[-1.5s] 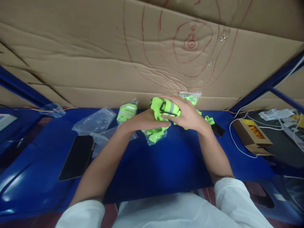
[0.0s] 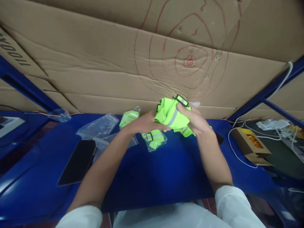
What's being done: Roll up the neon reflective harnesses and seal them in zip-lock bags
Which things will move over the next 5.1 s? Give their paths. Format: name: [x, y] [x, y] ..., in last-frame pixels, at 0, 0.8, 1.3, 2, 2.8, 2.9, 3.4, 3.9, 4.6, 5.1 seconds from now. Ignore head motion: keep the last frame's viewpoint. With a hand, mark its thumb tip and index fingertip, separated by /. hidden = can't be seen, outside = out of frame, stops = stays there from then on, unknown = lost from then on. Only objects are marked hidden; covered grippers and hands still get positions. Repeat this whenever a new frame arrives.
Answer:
neon reflective harness: [173, 114] [164, 110] [162, 107] [152, 135] [154, 136] [153, 135] [152, 133] [147, 135] [144, 136] [137, 138]
clear zip-lock bag: [112, 142] [112, 142] [112, 142] [133, 139] [130, 141] [129, 141] [128, 141] [124, 140] [116, 143] [112, 145]
left hand: [172, 129]/[169, 124] [172, 120]/[161, 96] [137, 99]/[148, 94] [149, 145]/[140, 123] [153, 152]/[146, 129] [152, 150]/[144, 127] [151, 151]/[144, 122] [150, 145]/[143, 120] [148, 148]/[144, 123] [146, 140]/[139, 119]
right hand: [176, 103]/[172, 102] [172, 99]/[161, 102] [161, 111]/[166, 100] [149, 137]/[150, 128] [148, 139]/[149, 132] [148, 137]/[149, 127] [145, 132]/[149, 126] [140, 137]/[143, 125] [139, 145]/[140, 124] [136, 139]/[134, 131]

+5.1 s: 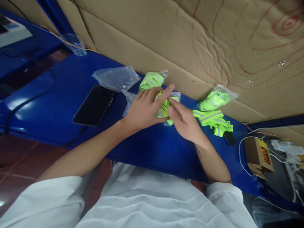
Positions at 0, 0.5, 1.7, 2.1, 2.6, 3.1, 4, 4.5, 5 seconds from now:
neon reflective harness: [163, 107] [163, 111] [176, 139] stops
clear zip-lock bag: [143, 104] [157, 109] [180, 138] [178, 138] stops
left hand: [169, 114]/[171, 86] [172, 122]/[179, 86] [110, 101]/[85, 79] [82, 122]/[84, 103] [79, 114]/[80, 111] [83, 97]/[79, 83] [86, 101]/[80, 87] [92, 104]/[84, 90] [94, 109]/[84, 90]
right hand: [166, 109]/[162, 97] [168, 127]/[163, 100] [187, 138]/[185, 128] [186, 135]/[183, 126] stops

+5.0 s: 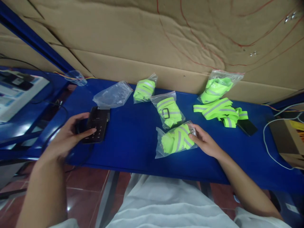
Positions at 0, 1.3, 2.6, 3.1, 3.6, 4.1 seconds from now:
neon reflective harness: [178, 139] [178, 139] [178, 139] [178, 139] [178, 139] [176, 146]
clear zip-lock bag: [175, 140] [175, 140] [176, 140] [176, 140] [175, 140] [174, 147]
left hand: [98, 128]/[89, 114] [93, 121]/[87, 111] [95, 134]/[87, 113] [92, 128]/[87, 114] [81, 122]/[82, 120] [175, 143]/[175, 125]

